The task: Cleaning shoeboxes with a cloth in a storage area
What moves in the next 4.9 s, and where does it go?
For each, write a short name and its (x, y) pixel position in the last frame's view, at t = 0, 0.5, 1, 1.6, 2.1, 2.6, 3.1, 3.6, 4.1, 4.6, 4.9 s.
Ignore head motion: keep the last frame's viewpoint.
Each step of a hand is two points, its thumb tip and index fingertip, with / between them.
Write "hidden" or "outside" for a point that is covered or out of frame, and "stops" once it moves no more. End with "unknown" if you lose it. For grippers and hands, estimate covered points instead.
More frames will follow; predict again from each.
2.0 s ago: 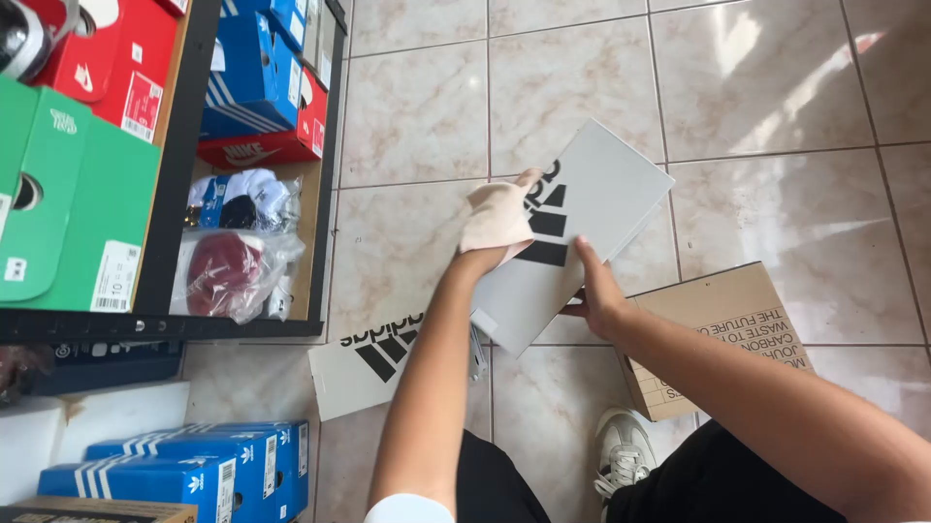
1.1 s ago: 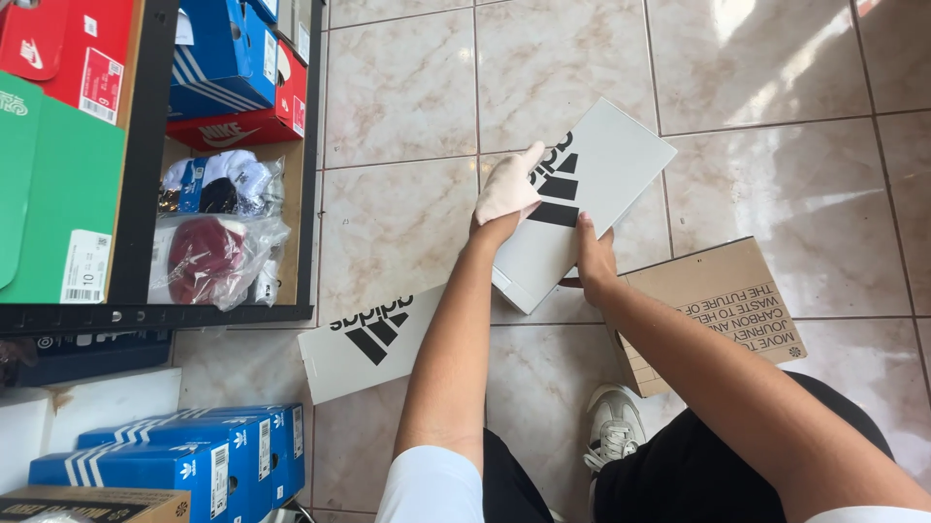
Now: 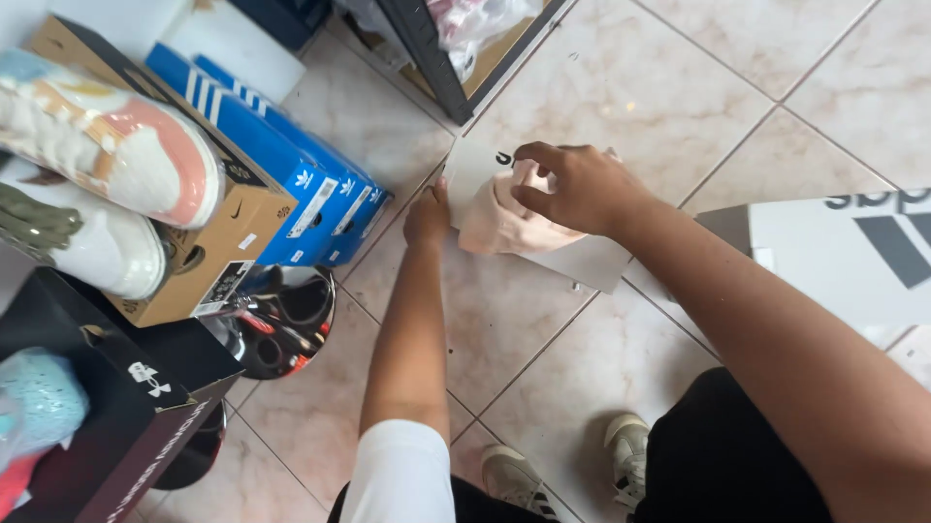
pale pink cloth: (512, 218) (457, 226) (472, 262) (502, 265) (530, 285) (607, 281) (600, 281) (595, 276) (556, 274) (542, 259) (546, 237)
grey Adidas shoebox: (535, 218) (571, 230) (565, 296) (574, 312) (567, 290) (553, 289) (542, 290) (542, 292) (546, 284) stops
left hand: (441, 181)/(433, 192) (445, 236)/(446, 233) (456, 281)/(456, 272) (455, 275)/(456, 270) (455, 276)/(457, 271) (453, 275)/(457, 271) (442, 296)/(448, 293) (490, 287)/(468, 273) (509, 296)/(500, 277) (507, 299)/(504, 302) (504, 297)/(494, 281)
right hand: (520, 194)/(525, 159) (455, 231)/(433, 196) (454, 270)/(461, 230) (511, 259)/(534, 253) (535, 292)/(531, 251) (578, 327)/(578, 272) (590, 278)/(607, 229) (576, 294)/(570, 247) (529, 252)/(536, 200) (527, 255)/(546, 205) (532, 193)/(556, 193)

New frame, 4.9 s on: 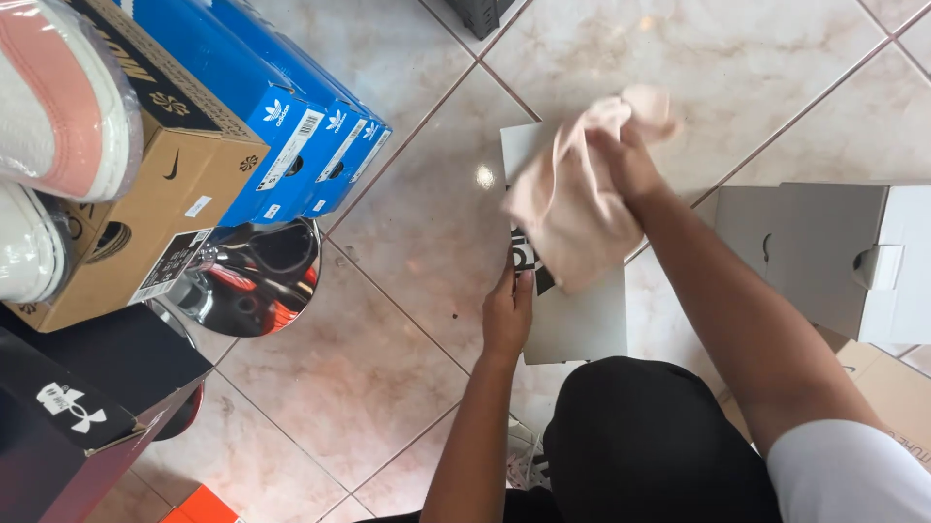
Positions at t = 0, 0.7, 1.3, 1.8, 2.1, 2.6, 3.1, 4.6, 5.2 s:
pale pink cloth: (579, 196) (556, 199) (614, 271) (662, 314) (560, 259) (614, 258) (657, 272) hidden hidden
grey Adidas shoebox: (567, 250) (550, 221) (558, 223) (570, 234) (538, 238) (549, 232) (548, 236) hidden hidden
left hand: (528, 272)/(513, 249) (518, 266)/(505, 250) (543, 200)/(532, 163) (549, 209)/(534, 170) (484, 198)/(457, 165) (482, 201)/(452, 169) (472, 200)/(434, 192) outside outside/(363, 498)
right hand: (571, 141)/(594, 140) (543, 168)/(561, 141) (643, 261)/(643, 250) (681, 326)/(671, 335) (569, 264)/(551, 224) (613, 265)/(616, 233) (674, 264)/(672, 251) unknown

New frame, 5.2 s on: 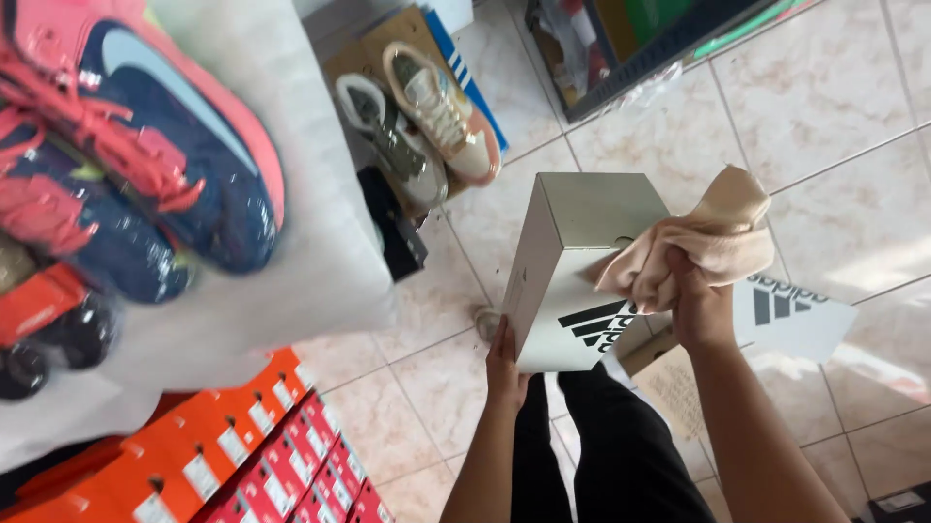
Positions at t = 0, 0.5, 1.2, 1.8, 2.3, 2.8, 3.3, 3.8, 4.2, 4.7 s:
pale pink cloth: (695, 241) (582, 118) (572, 94) (518, 95) (553, 134) (553, 132) (572, 210) (668, 366) (803, 409) (768, 351)
grey Adidas shoebox: (788, 317) (788, 317) (788, 317) (788, 317) (788, 317) (788, 317) (788, 317) (788, 317) (788, 317) (755, 315)
grey Adidas shoebox: (582, 272) (553, 185) (555, 148) (528, 120) (506, 86) (510, 81) (515, 104) stops
left hand: (510, 327)/(503, 314) (527, 241)/(529, 243) (549, 228)/(550, 225) (546, 202)/(524, 199) (524, 157)/(514, 172) (513, 143)/(501, 160) (552, 215)/(543, 217) (622, 333)/(605, 326) (727, 318)/(744, 291) (677, 317)/(666, 314)
right hand: (676, 248)/(673, 243) (568, 133)/(581, 128) (556, 114)/(566, 107) (529, 111)/(539, 79) (550, 139)/(556, 132) (549, 138)/(558, 130) (569, 226)/(569, 218) (667, 363)/(664, 373) (814, 388)/(797, 397) (759, 347)/(754, 348)

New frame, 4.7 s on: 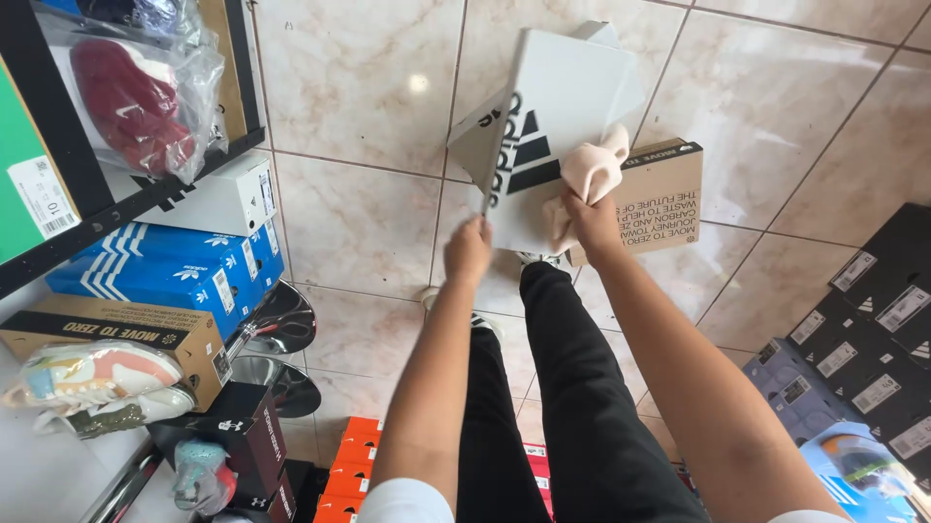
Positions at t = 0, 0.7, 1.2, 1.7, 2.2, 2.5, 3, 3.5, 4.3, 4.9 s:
pale pink cloth: (586, 177) (616, 220) (521, 168) (239, 298) (174, 267) (116, 265) (64, 238) (62, 221) (142, 219) (342, 288)
grey Adidas shoebox: (556, 138) (518, 175) (433, 239) (326, 317) (301, 270) (243, 262) (188, 236) (149, 224) (142, 221) (160, 234)
left hand: (487, 223)/(484, 222) (444, 166)/(416, 137) (338, 278)/(364, 284) (351, 368)/(385, 349) (373, 310)/(394, 291) (336, 299)/(353, 283) (297, 265)/(303, 244) (242, 259)/(268, 232) (226, 261)/(260, 244) (301, 319)/(322, 305)
right hand: (565, 192)/(577, 182) (604, 199)/(599, 203) (491, 202)/(514, 187) (266, 313)/(262, 287) (194, 283)/(185, 248) (138, 281)/(132, 252) (88, 242)/(63, 222) (90, 222)/(38, 215) (166, 227)/(120, 202) (341, 305)/(344, 274)

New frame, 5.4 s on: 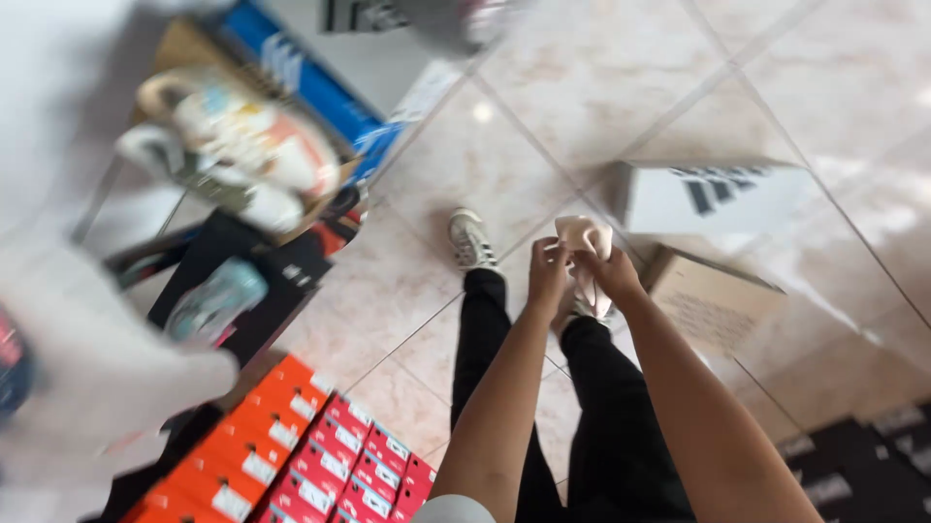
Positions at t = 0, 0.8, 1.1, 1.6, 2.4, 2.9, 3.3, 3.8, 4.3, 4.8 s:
pale pink cloth: (585, 254) (749, 259) (778, 211) (770, 249) (568, 320) (468, 218) (405, 160) (370, 96) (451, 167) (585, 271)
grey Adidas shoebox: (710, 198) (687, 199) (678, 197) (685, 202) (505, 216) (433, 105) (371, 58) (342, 24) (349, 58) (349, 58)
left hand: (566, 246)/(559, 245) (638, 200)/(627, 178) (648, 186)/(621, 191) (667, 143)/(634, 144) (403, 150)/(386, 167) (322, 28)/(315, 24) (307, 4)/outside (342, 67)/(332, 15) (372, 166)/(371, 145) (567, 296)/(567, 278)
right hand: (575, 261)/(586, 264) (759, 243)/(759, 256) (770, 215)/(794, 210) (762, 245)/(768, 240) (567, 300)/(570, 288) (467, 190)/(471, 198) (410, 137)/(413, 142) (359, 97)/(361, 100) (441, 162)/(448, 164) (584, 273)/(591, 265)

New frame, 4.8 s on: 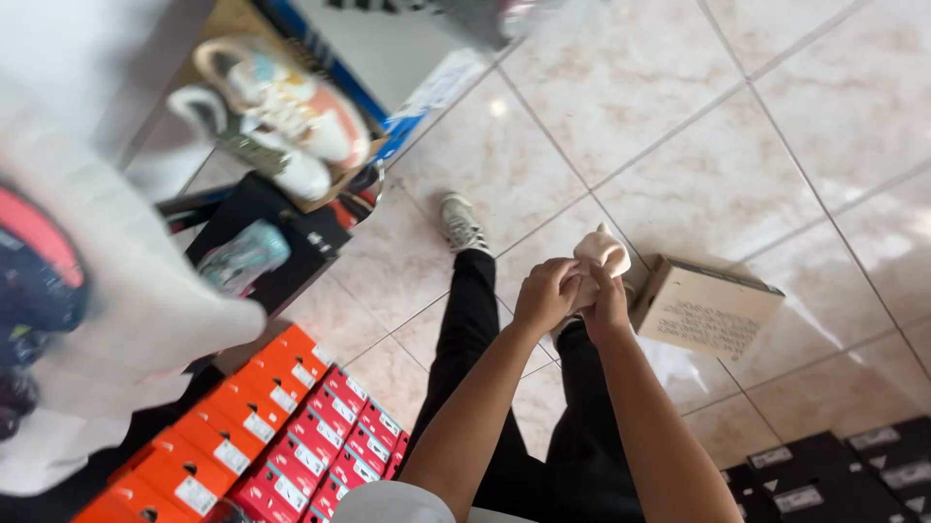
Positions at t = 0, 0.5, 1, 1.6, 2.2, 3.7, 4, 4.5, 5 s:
pale pink cloth: (598, 261) (729, 386) (730, 339) (763, 377) outside (419, 145) (423, 103) (413, 92) (316, 96)
brown Nike shoebox: (706, 308) (706, 308) (711, 302) (778, 312) (677, 454) outside outside outside outside
left hand: (580, 282)/(581, 267) (671, 326)/(665, 317) (676, 285)/(644, 274) (783, 248)/(748, 236) (609, 368)/(593, 344) outside (344, 6)/outside (309, 80)/(280, 48) (326, 103)/(275, 120)
right hand: (597, 264)/(603, 257) (742, 382)/(740, 383) (734, 345)/(744, 343) (769, 369)/(755, 368) outside/(715, 504) (408, 87)/(429, 103) (403, 55)/(428, 75) (391, 36)/(416, 62) (293, 81)/(300, 60)

